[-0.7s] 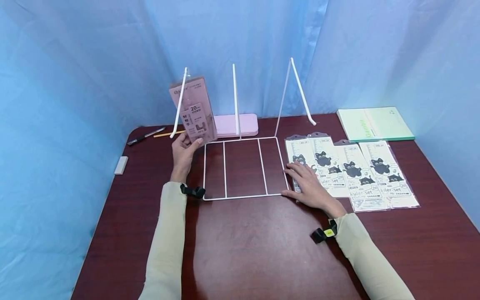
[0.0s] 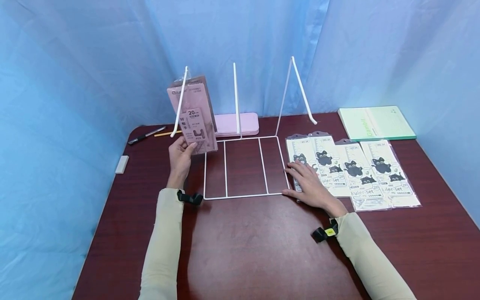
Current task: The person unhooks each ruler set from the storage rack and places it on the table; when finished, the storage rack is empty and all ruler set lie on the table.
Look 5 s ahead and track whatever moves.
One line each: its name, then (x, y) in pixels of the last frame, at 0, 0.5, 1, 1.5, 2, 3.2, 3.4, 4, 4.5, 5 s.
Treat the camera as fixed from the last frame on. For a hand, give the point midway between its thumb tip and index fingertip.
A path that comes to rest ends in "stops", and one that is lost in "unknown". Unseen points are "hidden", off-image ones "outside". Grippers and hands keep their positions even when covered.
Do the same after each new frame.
pink packaged ruler set: (193, 118) (191, 126) (189, 132) (188, 141) (185, 148) (181, 163) (180, 165) (168, 170) (143, 166) (148, 160)
left hand: (201, 139) (199, 145) (196, 151) (194, 159) (192, 166) (188, 181) (188, 183) (180, 187) (162, 182) (160, 180)

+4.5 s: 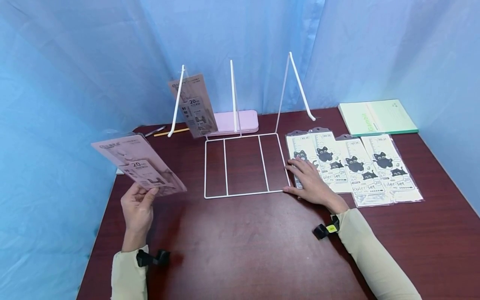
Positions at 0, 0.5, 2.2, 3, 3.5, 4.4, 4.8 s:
pink packaged ruler set: (143, 166) (148, 160) (183, 171) (184, 171) (189, 171) stops
left hand: (162, 182) (160, 180) (178, 182) (177, 180) (182, 160) (195, 128) (200, 126)

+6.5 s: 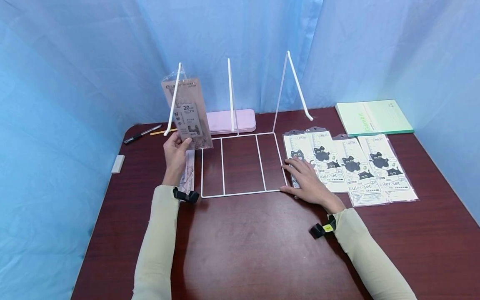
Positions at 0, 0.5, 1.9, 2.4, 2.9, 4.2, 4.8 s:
beige-gray packaged ruler set: (187, 114) (186, 119) (182, 131) (182, 136) (180, 143) (174, 159) (170, 164)
left hand: (194, 135) (193, 140) (188, 150) (187, 155) (186, 162) (181, 176) (179, 180)

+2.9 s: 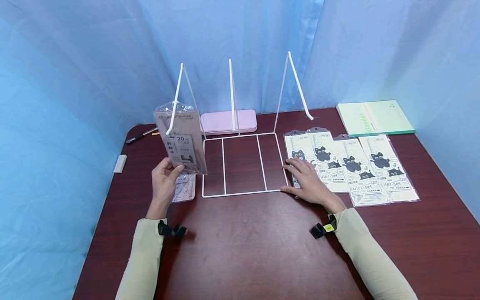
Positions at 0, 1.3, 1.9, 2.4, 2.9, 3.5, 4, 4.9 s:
beige-gray packaged ruler set: (181, 142) (176, 159) (172, 164) (152, 162) (131, 157) (146, 160) (155, 167) (158, 171)
left hand: (188, 162) (182, 175) (181, 180) (167, 177) (146, 175) (150, 177) (152, 178) (153, 180)

